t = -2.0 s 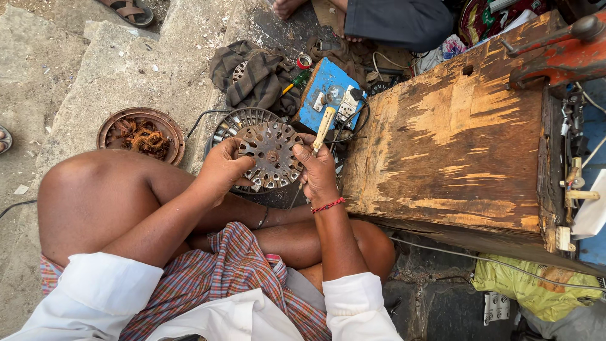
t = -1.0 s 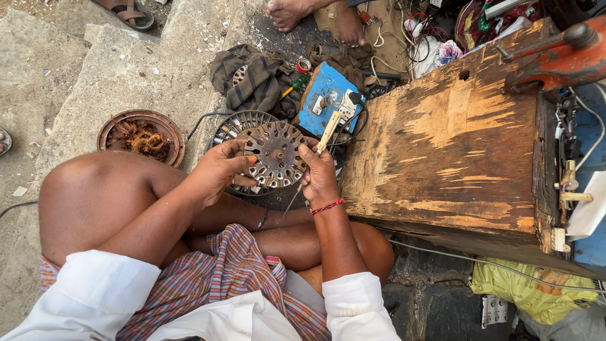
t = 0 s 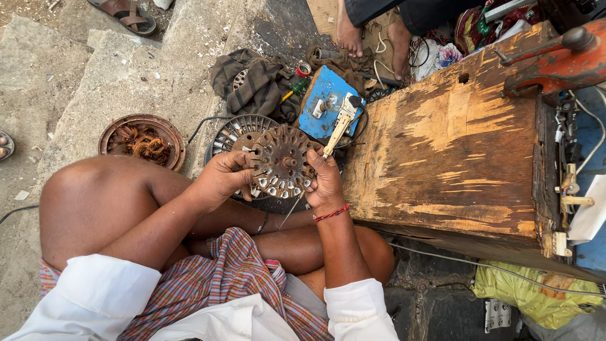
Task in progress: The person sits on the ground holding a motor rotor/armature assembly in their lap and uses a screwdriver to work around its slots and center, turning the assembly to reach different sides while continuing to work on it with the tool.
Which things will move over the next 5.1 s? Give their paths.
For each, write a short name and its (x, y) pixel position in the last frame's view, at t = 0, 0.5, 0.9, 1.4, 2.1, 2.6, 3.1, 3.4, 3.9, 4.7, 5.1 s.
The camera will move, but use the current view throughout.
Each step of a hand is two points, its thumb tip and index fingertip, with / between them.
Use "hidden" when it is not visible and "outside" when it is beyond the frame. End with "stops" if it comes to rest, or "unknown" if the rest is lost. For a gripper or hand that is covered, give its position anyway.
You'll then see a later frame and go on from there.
rusty slotted motor armature: (285, 161) (284, 161) (292, 158) (292, 157) (288, 156) (290, 158) (267, 162) (248, 138) (235, 127) stops
long cream-handled screwdriver: (324, 159) (324, 159) (332, 158) (333, 161) (330, 161) (331, 160) (335, 157) (365, 185) (329, 191) (324, 193) (309, 195)
left hand: (255, 172)/(257, 172) (259, 171)/(265, 168) (252, 155)/(253, 154) (260, 174)/(267, 170) (260, 170)/(265, 168) (251, 155)/(258, 152) (246, 146)/(266, 147) (222, 129)/(250, 127) (208, 122)/(238, 118) stops
right hand: (312, 151)/(313, 151) (312, 151)/(315, 152) (321, 150)/(322, 146) (321, 150)/(323, 148) (316, 150)/(319, 145) (317, 150)/(319, 146) (336, 135)/(325, 142) (401, 180)/(371, 180) (341, 191)/(332, 184) (336, 191)/(326, 186) (307, 193)/(302, 190)

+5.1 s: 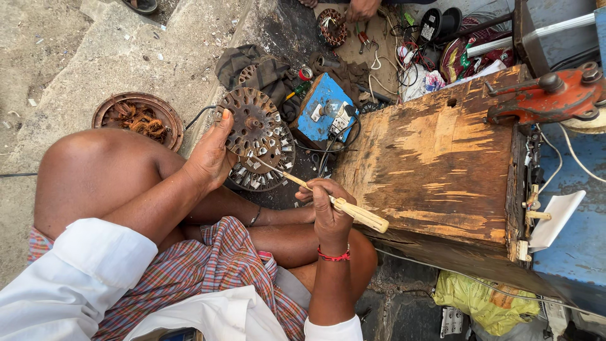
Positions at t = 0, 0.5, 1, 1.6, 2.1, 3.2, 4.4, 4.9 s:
long cream-handled screwdriver: (316, 190) (302, 178) (270, 194) (327, 187) (326, 182) (311, 196) (311, 196) (315, 192)
left hand: (225, 111)/(248, 110) (224, 114)/(247, 115) (213, 106)/(236, 104) (225, 109)/(238, 105) (224, 111)/(240, 109) (215, 105)/(242, 105) (223, 112)/(238, 106) (219, 112)/(236, 108)
right hand: (316, 187)/(309, 185) (295, 168)/(288, 165) (257, 181)/(261, 176) (329, 182)/(319, 177) (335, 176)/(321, 174) (311, 192)/(305, 186) (314, 193)/(306, 186) (322, 188)/(311, 184)

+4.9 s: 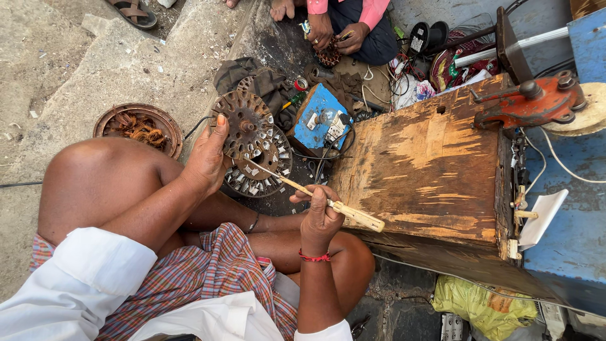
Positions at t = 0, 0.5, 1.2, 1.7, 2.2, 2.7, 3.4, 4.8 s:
rusty slotted motor armature: (243, 124) (252, 133) (259, 142) (254, 137) (255, 136) (248, 135) (250, 134) (244, 129)
long cream-handled screwdriver: (313, 194) (297, 195) (350, 232) (326, 207) (324, 205) (301, 213) (277, 178) (311, 180)
left hand: (220, 117)/(236, 114) (233, 126)/(246, 119) (238, 130)/(256, 131) (230, 127)/(245, 125) (230, 127)/(246, 123) (224, 124)/(242, 126) (226, 125)/(242, 123) (222, 124)/(242, 120)
right hand: (320, 190)/(310, 187) (292, 186)/(287, 181) (353, 227)/(345, 221) (332, 205)/(325, 198) (327, 201)/(318, 196) (296, 205)/(293, 204) (264, 178)/(265, 174) (301, 182)/(302, 179)

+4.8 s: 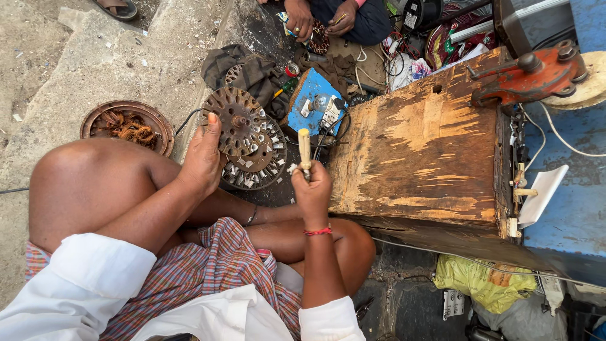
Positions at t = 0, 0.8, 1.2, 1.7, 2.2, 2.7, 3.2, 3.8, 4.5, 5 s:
rusty slotted motor armature: (234, 120) (245, 129) (248, 132) (250, 133) (240, 123) (248, 133) (249, 132) (242, 124) (248, 127) (247, 130)
long cream-handled screwdriver: (306, 169) (267, 159) (261, 157) (266, 157) (314, 167) (274, 156) (277, 152) (281, 161) (266, 159) (263, 157)
left hand: (210, 116)/(231, 111) (228, 128)/(242, 121) (237, 135)/(247, 128) (244, 140)/(251, 133) (216, 119)/(233, 110) (232, 133)/(245, 125) (246, 145)/(246, 131) (217, 122)/(233, 112) (232, 133)/(244, 125) (239, 139)/(248, 130)
right hand: (296, 170)/(297, 168) (257, 156)/(262, 147) (255, 156)/(262, 155) (259, 156)/(266, 151) (301, 166)/(304, 171) (261, 156)/(261, 160) (264, 155)/(263, 156) (266, 159)/(268, 155) (257, 156)/(260, 153) (256, 155)/(262, 151)

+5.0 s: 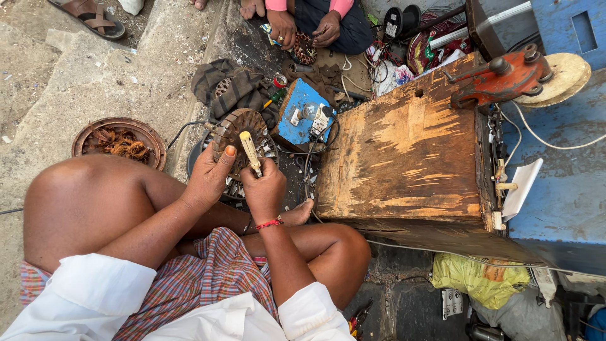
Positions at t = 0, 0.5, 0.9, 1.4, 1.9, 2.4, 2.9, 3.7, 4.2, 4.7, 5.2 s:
rusty slotted motor armature: (239, 141) (231, 132) (232, 132) (236, 136) (237, 133) (214, 116) (221, 124) stops
long cream-handled screwdriver: (256, 167) (286, 164) (263, 164) (256, 162) (256, 158) (288, 154) (331, 170) (304, 167) stops
left hand: (232, 150)/(239, 141) (219, 138)/(229, 128) (211, 133)/(228, 124) (225, 141)/(234, 132) (231, 141)/(236, 131) (191, 117)/(208, 107) (196, 120)/(214, 110) (195, 121)/(210, 114) stops
right hand: (249, 165)/(254, 161) (275, 161)/(273, 161) (252, 161)/(257, 155) (249, 162)/(256, 157) (248, 159)/(255, 154) (273, 152)/(272, 156) (349, 154)/(332, 165) (314, 165)/(304, 163) stops

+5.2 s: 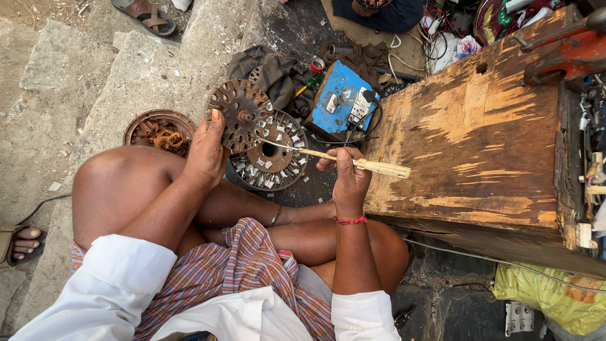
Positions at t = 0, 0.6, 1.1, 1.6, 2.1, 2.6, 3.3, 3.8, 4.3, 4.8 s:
long cream-handled screwdriver: (333, 157) (336, 161) (330, 163) (327, 168) (317, 170) (310, 173) (326, 170) (326, 170) (307, 180) (330, 178)
right hand: (344, 152)/(332, 154) (346, 158)/(335, 157) (336, 159)/(326, 157) (330, 161)/(322, 162) (319, 163)/(313, 165) (310, 165)/(306, 166) (331, 163)/(322, 163) (331, 163)/(321, 164) (301, 174)/(304, 173) (330, 169)/(323, 171)

